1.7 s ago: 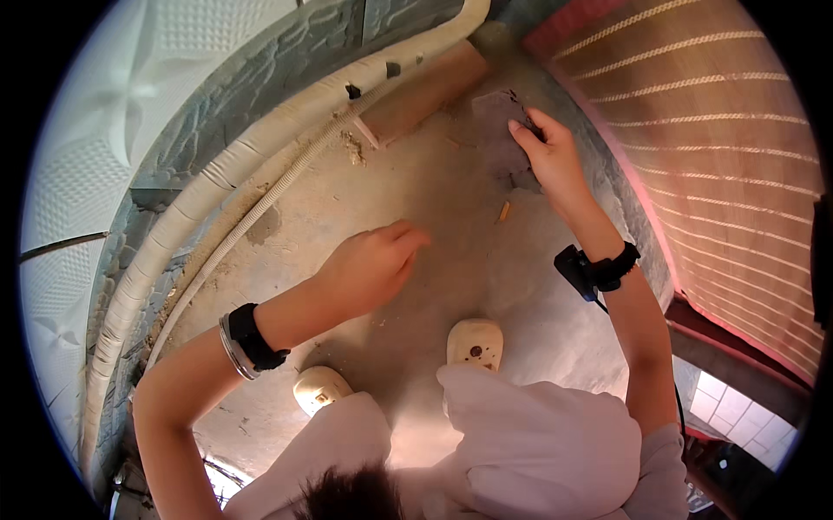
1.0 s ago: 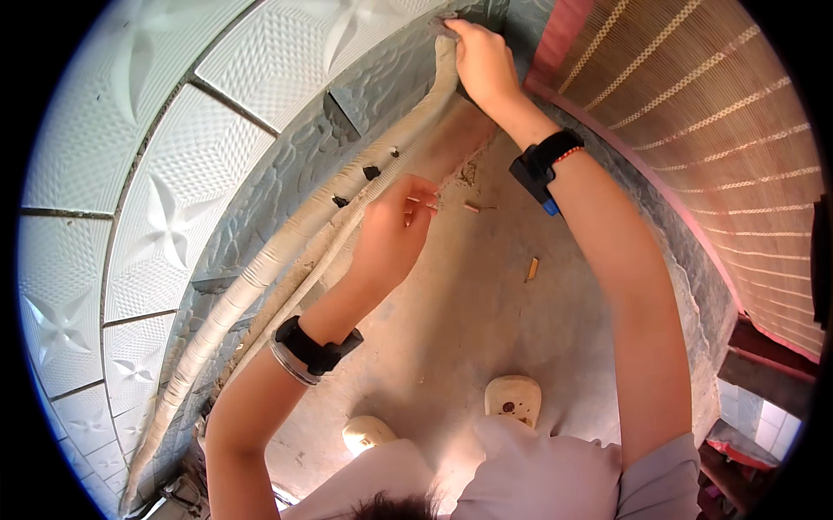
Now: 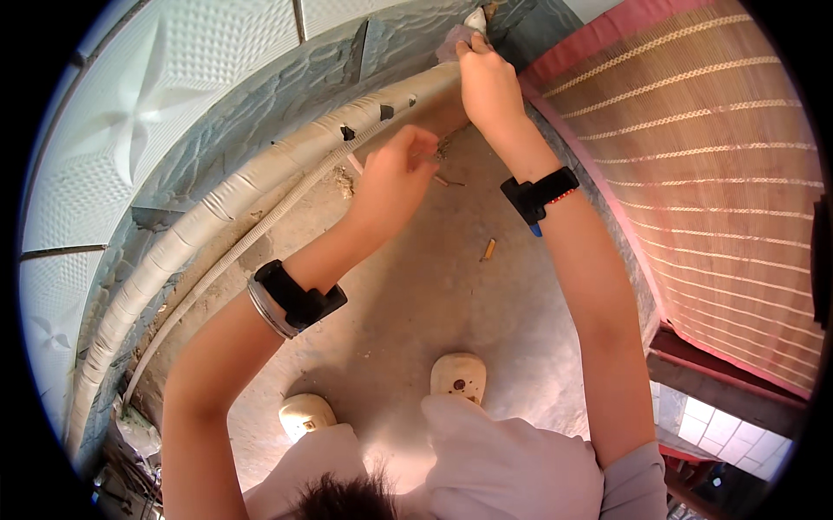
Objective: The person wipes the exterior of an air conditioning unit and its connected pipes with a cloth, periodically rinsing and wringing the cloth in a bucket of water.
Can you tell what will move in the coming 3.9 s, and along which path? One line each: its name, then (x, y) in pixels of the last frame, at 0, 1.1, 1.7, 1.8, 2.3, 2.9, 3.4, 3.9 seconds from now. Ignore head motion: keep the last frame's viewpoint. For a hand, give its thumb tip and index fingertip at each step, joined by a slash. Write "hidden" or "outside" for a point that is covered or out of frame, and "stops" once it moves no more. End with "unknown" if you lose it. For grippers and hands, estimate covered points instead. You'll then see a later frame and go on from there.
gray-purple cloth: (454, 44) (409, 82) (453, 46) (452, 49) (511, 45) (425, 65) (396, 91) (399, 74)
left hand: (418, 165)/(429, 146) (421, 168)/(412, 96) (431, 182)/(431, 121) (432, 183)/(433, 125) (413, 179)/(414, 131) (412, 143)/(421, 98) (375, 107)/(388, 58) (384, 65)/(394, 50)
right hand: (472, 65)/(465, 44) (438, 109)/(418, 84) (471, 37)/(454, 36) (467, 43)/(460, 42) (528, 40)/(496, 27) (448, 64)/(446, 66) (417, 91)/(411, 92) (412, 59)/(401, 57)

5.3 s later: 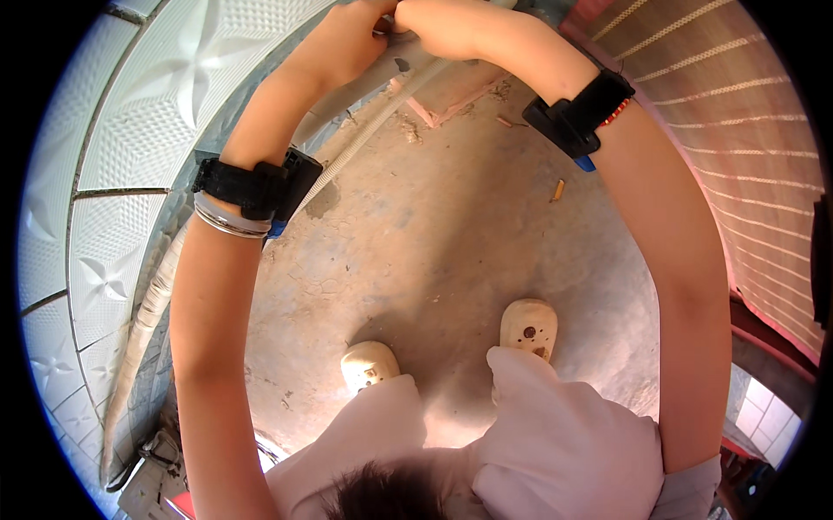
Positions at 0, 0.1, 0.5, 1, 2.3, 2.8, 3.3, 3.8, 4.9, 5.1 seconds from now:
gray-purple cloth: (387, 25) (383, 30) (366, 44) (346, 43) (314, 78) (324, 91) (346, 55) (342, 86) (411, 197) (402, 154)
left hand: (381, 33)/(401, 10) (376, 38)/(395, 14) (361, 55)/(380, 29) (339, 58)/(356, 34) (300, 100)/(324, 70) (316, 141)/(340, 92) (322, 76)/(352, 35) (323, 135)/(359, 79) (406, 189)/(405, 183) (383, 154)/(390, 147)
right hand: (416, 24)/(400, 22) (415, 32)/(398, 30) (407, 44)/(389, 43) (378, 42)/(364, 42) (354, 84)/(346, 83) (360, 119)/(349, 108) (388, 58)/(358, 58) (381, 104)/(354, 100) (418, 143)/(400, 133) (453, 104)/(423, 113)

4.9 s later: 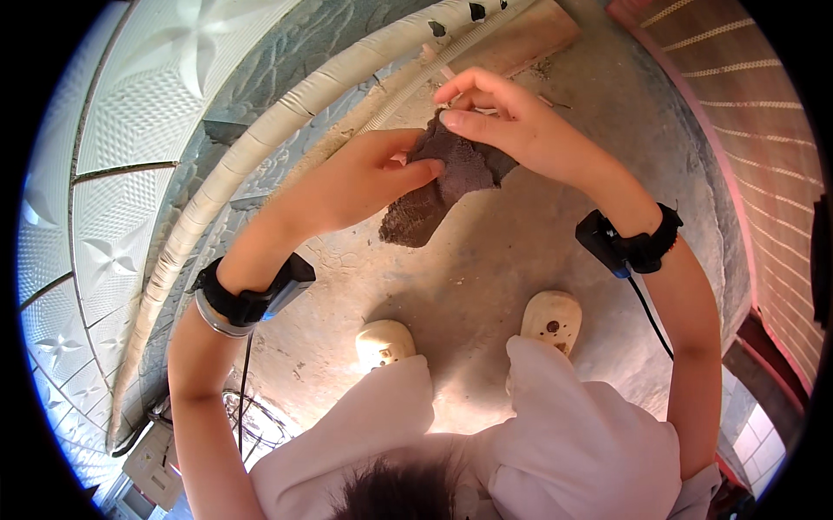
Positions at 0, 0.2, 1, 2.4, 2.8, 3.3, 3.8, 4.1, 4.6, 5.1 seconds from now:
gray-purple cloth: (442, 175) (435, 127) (400, 90) outside outside (386, 48) (397, 47) (469, 146) (422, 79) (377, 131)
left hand: (437, 167)/(436, 159) (413, 126)/(421, 119) (374, 83)/(374, 53) outside (304, 19)/outside (354, 54)/outside (400, 120)/(427, 65) (414, 166)/(406, 120) (403, 103)/(392, 73) (395, 192)/(382, 155)
right hand: (454, 116)/(433, 104) (495, 76)/(460, 83) (468, 134)/(462, 101) (465, 22)/outside outside (405, 42)/(394, 34) (452, 105)/(436, 87) (486, 157)/(469, 146) (433, 80)/(406, 65) (409, 137)/(385, 124)

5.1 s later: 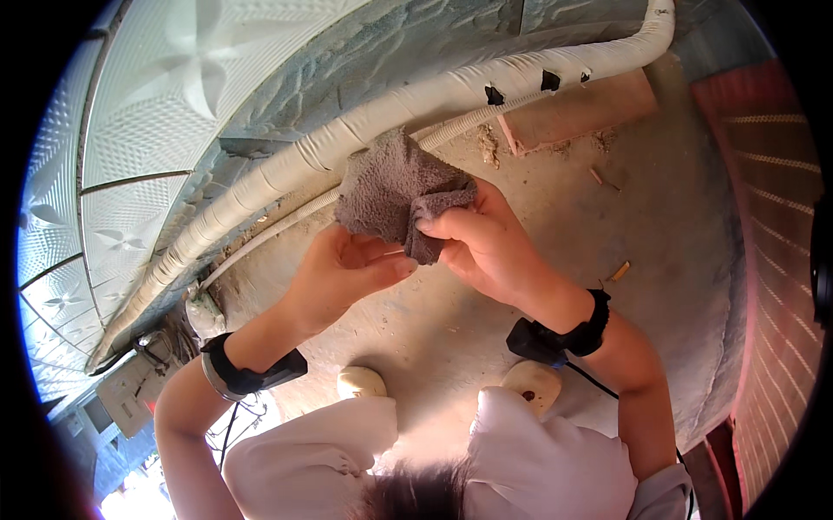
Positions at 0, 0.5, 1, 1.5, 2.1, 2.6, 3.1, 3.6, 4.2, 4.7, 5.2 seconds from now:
gray-purple cloth: (401, 192) (495, 44) (463, 39) (432, 84) (237, 173) (304, 136) (223, 184) (158, 210) (228, 208) (205, 227) (188, 244)
left hand: (403, 264)/(403, 212) (311, 150)/(333, 107) (262, 142)/(271, 106) (228, 160)/(230, 118) (250, 231)/(223, 190) (323, 204)/(292, 154) (241, 233)/(216, 204) (156, 229)/(141, 196) (210, 222)/(206, 200) (184, 268)/(165, 250) (224, 285)/(191, 270)
right hand: (431, 214)/(409, 192) (514, 66)/(491, 41) (496, 46)/(464, 14) (454, 100)/(419, 60) (281, 214)/(249, 184) (348, 183)/(312, 142) (258, 230)/(228, 202) (166, 215)/(164, 205) (228, 209)/(231, 201) (203, 254)/(199, 243) (231, 271)/(206, 258)

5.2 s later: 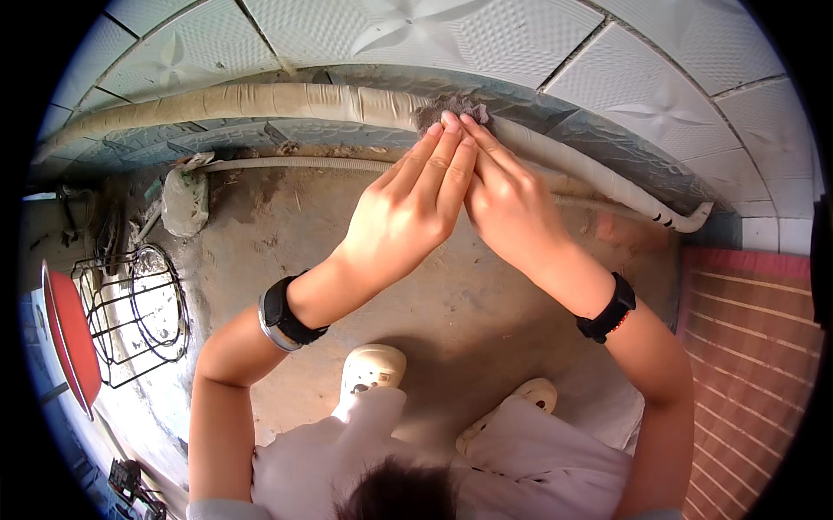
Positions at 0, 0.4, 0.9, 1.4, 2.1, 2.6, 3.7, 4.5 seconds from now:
gray-purple cloth: (454, 113) (473, 224) (436, 77) (413, 109) (388, 147) (415, 216) (377, 137) (272, 138)
left hand: (439, 181)/(463, 139) (443, 246)/(466, 209) (417, 75)/(463, 31) (382, 136)/(406, 99) (368, 199)/(385, 159) (369, 191)/(356, 162) (330, 134)/(350, 133) (238, 152)/(248, 148)
right hand: (468, 177)/(455, 143) (471, 251)/(462, 236) (442, 83)/(436, 79) (406, 137)/(396, 105) (396, 200)/(384, 172) (429, 217)/(418, 207) (417, 125)/(406, 113) (302, 136)/(292, 118)

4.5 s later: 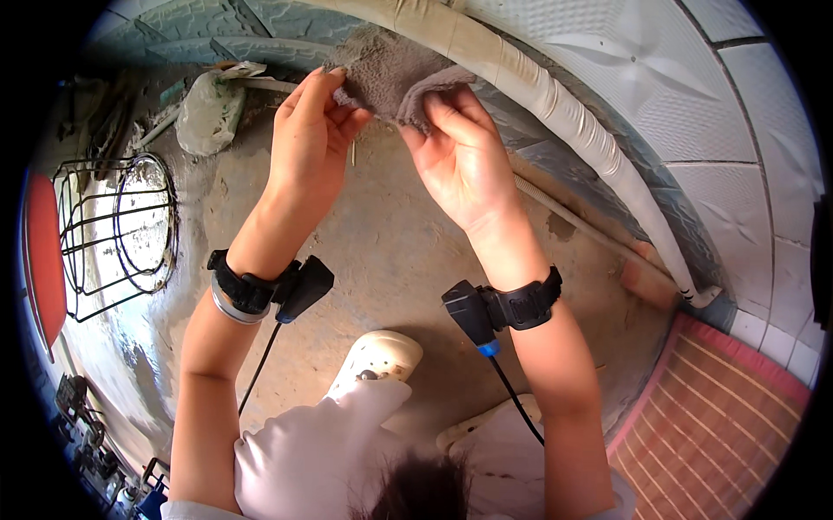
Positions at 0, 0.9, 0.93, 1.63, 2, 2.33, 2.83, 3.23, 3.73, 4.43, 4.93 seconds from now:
gray-purple cloth: (393, 78) (652, 69) (642, 64) (502, 99) (458, 161) (538, 93) (477, 38) (443, 67) (495, 49) (393, 23) (357, 1)
left hand: (334, 76)/(349, 76) (458, 114)/(486, 108) (459, 116)/(488, 111) (443, 142)/(469, 122) (423, 166)/(429, 122) (407, 58)/(443, 15) (432, 8)/outside (409, 100)/(458, 52) (394, 24)/outside (338, 65)/(377, 24) outside
right hand: (440, 95)/(432, 66) (646, 86)/(661, 68) (631, 82)/(651, 70) (508, 128)/(494, 74) (475, 177)/(459, 131) (554, 103)/(535, 65) (471, 35)/(468, 5) (455, 100)/(447, 71) (468, 41)/(458, 5) (382, 75)/(380, 59) (349, 15)/outside

